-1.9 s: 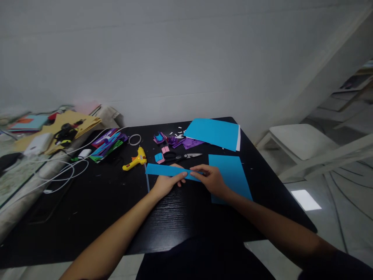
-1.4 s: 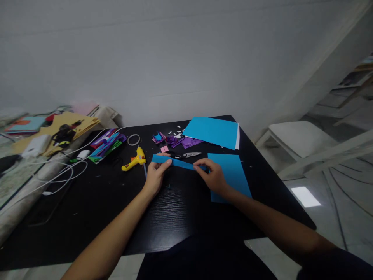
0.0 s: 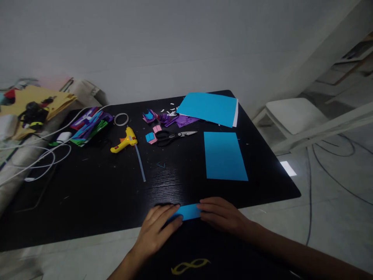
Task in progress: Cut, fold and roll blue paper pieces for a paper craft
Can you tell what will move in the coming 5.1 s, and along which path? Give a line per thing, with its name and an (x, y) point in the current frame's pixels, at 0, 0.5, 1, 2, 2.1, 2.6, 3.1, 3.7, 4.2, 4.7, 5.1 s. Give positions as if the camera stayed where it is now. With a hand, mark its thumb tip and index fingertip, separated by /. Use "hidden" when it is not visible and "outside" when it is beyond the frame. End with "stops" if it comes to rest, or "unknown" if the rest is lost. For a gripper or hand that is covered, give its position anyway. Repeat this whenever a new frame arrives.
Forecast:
long blue paper strip: (186, 212) (187, 211) (188, 211) (192, 210) (191, 210) (189, 210) (189, 208) (182, 210) (183, 204) (181, 184) (182, 164)
left hand: (174, 221)/(182, 216) (176, 220)/(182, 208) (178, 220)/(184, 217) (179, 218)/(181, 219) (179, 217)/(181, 219) (180, 215)/(180, 219) (189, 209)/(196, 197) (156, 210)/(163, 201) (184, 187)/(185, 181) (189, 177)/(186, 182) (183, 155)/(180, 164)
right hand: (206, 220)/(200, 216) (206, 218)/(200, 215) (204, 217)/(200, 218) (213, 217)/(211, 213) (207, 221)/(203, 216) (207, 215)/(198, 211) (213, 210)/(203, 208) (203, 210)/(198, 201) (201, 206)/(197, 199) (194, 167)/(195, 163) (182, 153)/(185, 158)

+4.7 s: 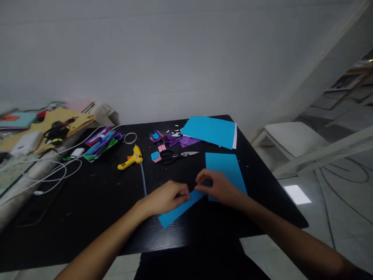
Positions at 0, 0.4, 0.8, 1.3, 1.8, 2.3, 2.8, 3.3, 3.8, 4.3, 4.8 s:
long blue paper strip: (183, 205) (184, 184) (184, 185) (188, 179) (189, 179) (190, 179) (192, 172) (191, 174) (192, 172) (195, 173) (200, 169)
left hand: (191, 199)/(187, 204) (186, 176)/(182, 184) (187, 178)/(182, 185) (187, 179)/(181, 187) (189, 180)/(183, 187) (188, 181)/(183, 187) (186, 179)/(181, 185) (187, 180)/(182, 186) (185, 178)/(181, 185) (187, 181)/(183, 184) (185, 179)/(182, 183)
right hand: (196, 188)/(197, 184) (185, 173)/(187, 178) (185, 174)/(190, 181) (188, 169)/(195, 177) (184, 177)/(188, 183) (185, 175)/(189, 182) (189, 168)/(194, 176) (187, 171)/(191, 176) (188, 170)/(191, 174) (184, 179)/(186, 182) (187, 170)/(191, 176)

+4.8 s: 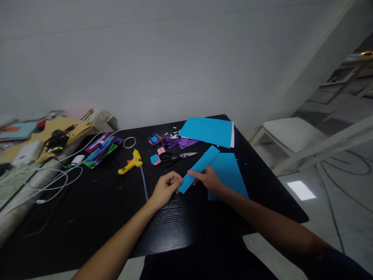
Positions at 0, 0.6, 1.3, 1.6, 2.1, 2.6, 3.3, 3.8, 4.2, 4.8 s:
long blue paper strip: (199, 169) (193, 178) (188, 184) (187, 184) (187, 188) stops
left hand: (184, 179)/(182, 183) (188, 186)/(184, 189) (186, 182)/(182, 188) stops
right hand: (186, 171)/(190, 177) (189, 170)/(193, 173) (185, 177)/(187, 180) (184, 177)/(186, 180) (184, 180)/(186, 183) stops

